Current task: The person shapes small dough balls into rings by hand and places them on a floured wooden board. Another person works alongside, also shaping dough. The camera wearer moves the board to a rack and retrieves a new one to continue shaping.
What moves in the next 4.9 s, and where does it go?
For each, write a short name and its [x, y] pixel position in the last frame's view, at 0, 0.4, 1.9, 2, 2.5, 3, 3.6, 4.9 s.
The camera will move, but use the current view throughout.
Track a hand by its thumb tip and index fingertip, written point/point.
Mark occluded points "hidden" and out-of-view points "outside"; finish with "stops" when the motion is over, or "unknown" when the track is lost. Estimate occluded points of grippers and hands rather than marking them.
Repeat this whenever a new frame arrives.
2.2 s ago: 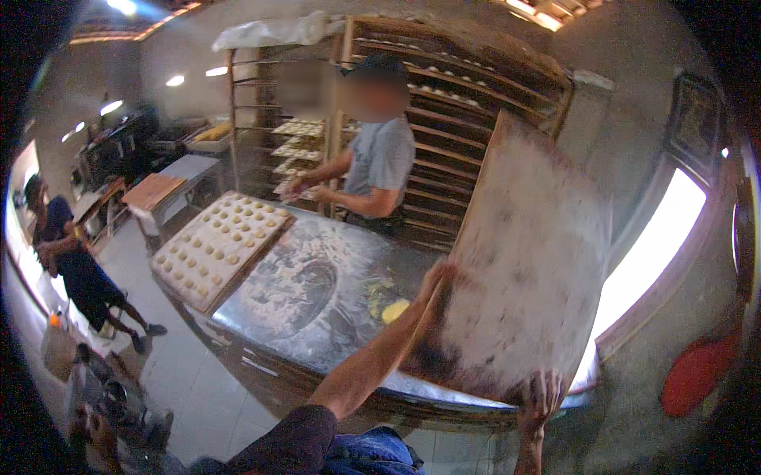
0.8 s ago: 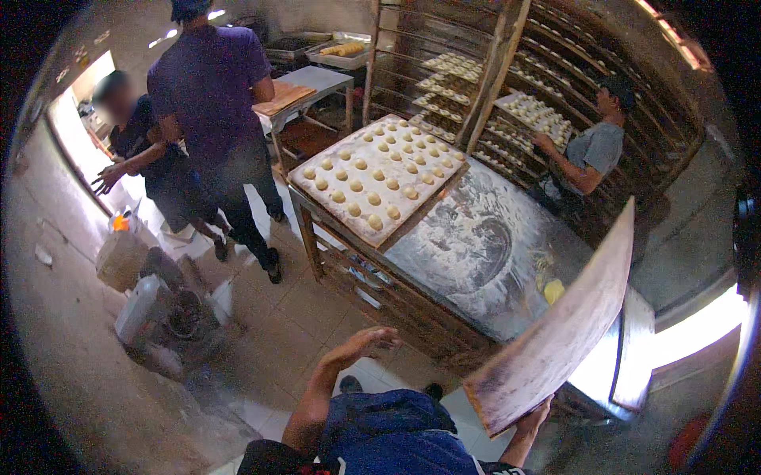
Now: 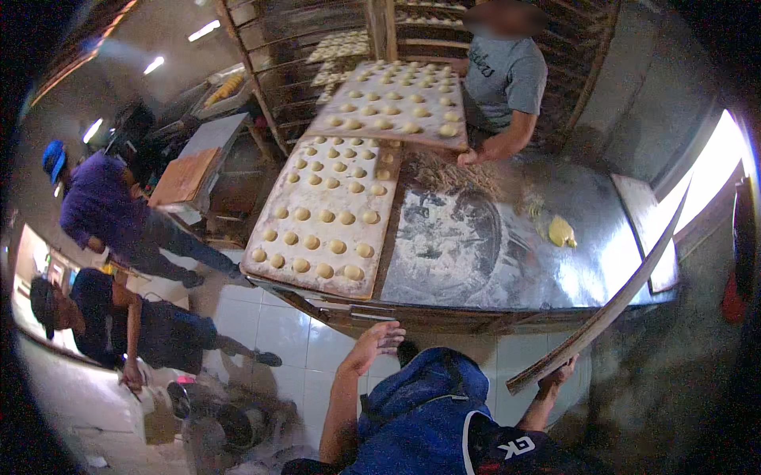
large flour-stained wooden board: [624, 303] [570, 318] [520, 287] [521, 287] [536, 280] [535, 260] [446, 216] [359, 193]
left hand: [385, 327]/[397, 324] [343, 312]/[365, 319] [378, 259]/[373, 234] [378, 261]/[373, 235] [397, 275]/[410, 275] [402, 312]/[412, 298] [325, 320]/[330, 307] [326, 131]/[321, 124]
right hand: [574, 355]/[571, 344] [551, 374]/[548, 363] [543, 367]/[534, 356] [543, 368]/[534, 358] [550, 365]/[542, 352] [561, 363]/[555, 351] [541, 310]/[540, 302] [406, 141]/[424, 127]

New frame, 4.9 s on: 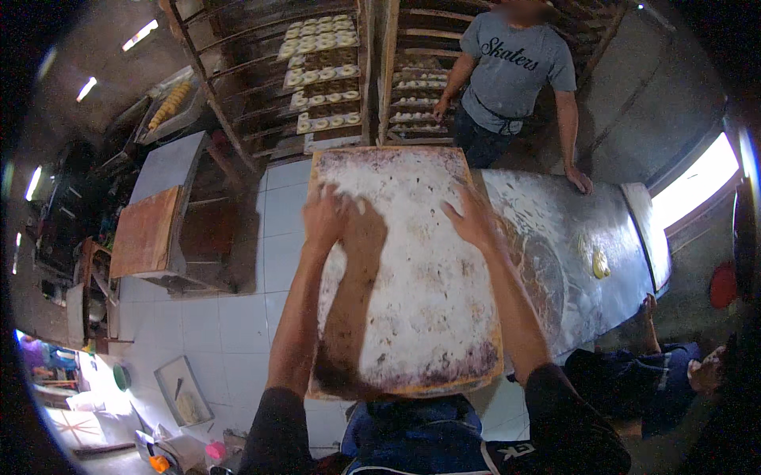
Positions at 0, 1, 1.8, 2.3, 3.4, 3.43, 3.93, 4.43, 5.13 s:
large flour-stained wooden board: [402, 271] [382, 239] [403, 257] [509, 259] [481, 421] [475, 418] [421, 396] hidden hidden
dough piece: [418, 361] [418, 361] [418, 361] [418, 361] [418, 361] [418, 361] [418, 361] [418, 361] [488, 357]
dough piece: [464, 354] [464, 354] [464, 354] [464, 354] [464, 354] [464, 354] [464, 354] [464, 354] [518, 347]
left hand: [348, 202]/[338, 191] [379, 182]/[366, 166] [322, 301]/[301, 297] [431, 325]/[414, 293] [417, 424]/[416, 408] [410, 424]/[409, 408] [351, 432]/[344, 420] [369, 421]/[368, 415] [492, 362]/[485, 351]
right hand: [443, 206]/[456, 184] [388, 184]/[396, 166] [467, 299]/[488, 293] [566, 344]/[564, 344] outside outside [490, 389]/[489, 393] [462, 410]/[464, 404] [514, 349]/[518, 340]

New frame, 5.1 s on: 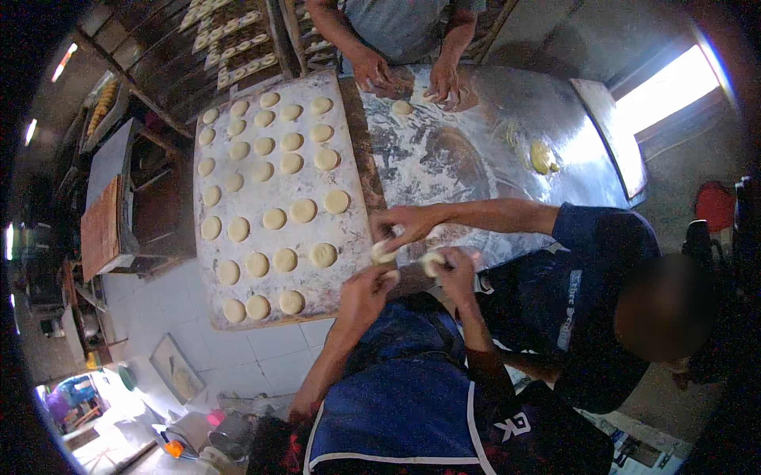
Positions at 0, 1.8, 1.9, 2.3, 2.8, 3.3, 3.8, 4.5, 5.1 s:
dough piece: [389, 277] [355, 266] [357, 267] [358, 277] [367, 281] hidden hidden hidden [367, 284]
dough piece: [433, 262] [419, 235] [419, 235] [419, 235] [419, 235] [432, 235] [404, 260] [322, 288] [312, 310]
dough piece: [322, 254] [322, 254] [322, 254] [322, 254] [322, 254] [388, 232] [410, 233] stops
left hand: [394, 282]/[386, 270] [315, 245]/[337, 256] [328, 245]/[342, 258] [342, 256]/[351, 264] [342, 264]/[333, 255] [395, 230]/[383, 211] [394, 251]/[393, 239] [297, 258]/[316, 265] [316, 282]/[315, 290]
right hand: [432, 263]/[436, 253] [359, 249]/[359, 260] [354, 253]/[355, 265] [350, 277]/[355, 274] [399, 274]/[408, 254] [430, 241]/[438, 231] [407, 268]/[407, 230] [348, 262]/[341, 267] [336, 296]/[328, 292]

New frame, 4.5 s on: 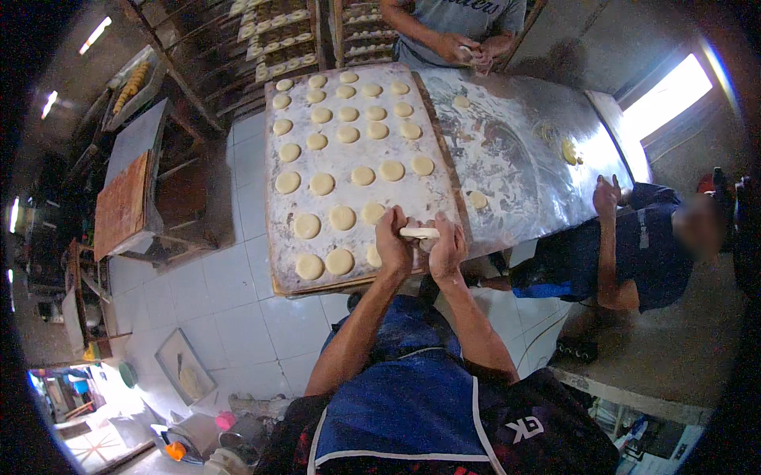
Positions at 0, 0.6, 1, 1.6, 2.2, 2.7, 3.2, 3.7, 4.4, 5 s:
dough piece: [419, 233] [410, 254] [414, 262] [412, 243] stops
dough piece: [373, 255] hidden hidden hidden [374, 263] [481, 196] [481, 199] stops
dough piece: [340, 261] [340, 261] [340, 261] [340, 261] [339, 262] [485, 212] [474, 204] [441, 240] [392, 241] [369, 251]
left hand: [388, 210]/[402, 220] [407, 232]/[399, 244] [405, 237]/[406, 250] [395, 233]/[385, 221] [338, 276]/[333, 262] [483, 224]/[479, 201] [470, 206]/[466, 199] [443, 252]/[431, 229] [379, 224]/[383, 233] [349, 232]/[361, 249]
right hand: [441, 211]/[424, 223] [427, 243]/[409, 248] [416, 255]/[411, 264] [429, 266]/[434, 244] [383, 266]/[379, 248] [483, 192]/[490, 188] [475, 213]/[477, 205] [449, 242]/[437, 213] [389, 235]/[388, 233] [366, 264]/[359, 251]

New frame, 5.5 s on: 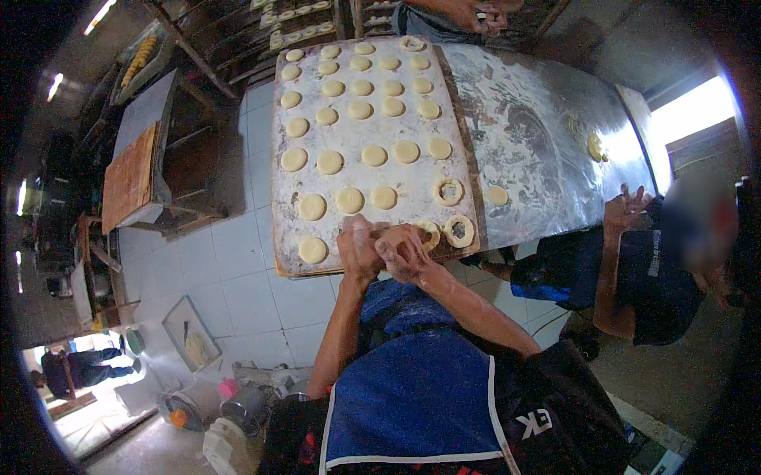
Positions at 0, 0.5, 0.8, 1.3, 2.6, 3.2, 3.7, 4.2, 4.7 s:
dough piece: [497, 195] [497, 195] [492, 194] [439, 203] [331, 263] [345, 266] [349, 245] stops
dough piece: [348, 199] [348, 199] [348, 199] [348, 199] [348, 199] [348, 199] [348, 199] [348, 199] [394, 208]
left hand: [355, 217]/[366, 232] [356, 216]/[359, 223] [372, 235]/[365, 227] [386, 230]/[384, 219] [305, 247]/[322, 259] [330, 245]/[338, 260] [313, 230]/[326, 237] [340, 241]/[329, 236] [319, 255]/[307, 249]
right hand: [384, 259]/[379, 250] [406, 243]/[412, 212] [498, 193]/[504, 179] [444, 210]/[455, 188] [330, 252]/[331, 247] [336, 268]/[342, 276] [349, 260]/[360, 243] [357, 203]/[355, 185] [398, 211]/[401, 189]

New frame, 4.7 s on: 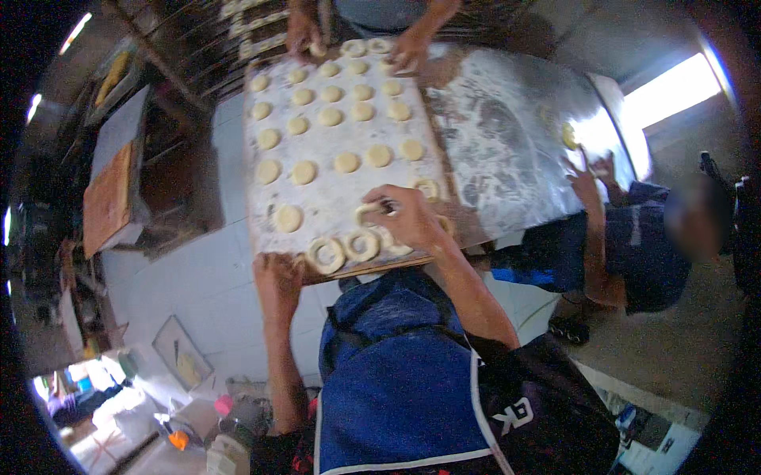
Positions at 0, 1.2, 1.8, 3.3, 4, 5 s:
dough piece: [281, 261] [429, 221] [367, 230] [256, 280] [282, 261] [282, 261]
dough piece: [370, 214] [467, 166] [467, 166] [467, 166] [467, 166] hidden
dough piece: [288, 218] [288, 218] [288, 218] [284, 218] [462, 183] [423, 217]
left hand: [300, 266]/[287, 261] [424, 219]/[414, 196] [329, 216]/[348, 226] [270, 270]/[262, 264] [335, 270]/[333, 257] [417, 211]/[416, 201]
right hand: [374, 216]/[375, 194] [431, 235]/[427, 204] [378, 207]/[371, 213] [295, 226]/[297, 209] [459, 186]/[470, 177] [427, 225]/[438, 191]

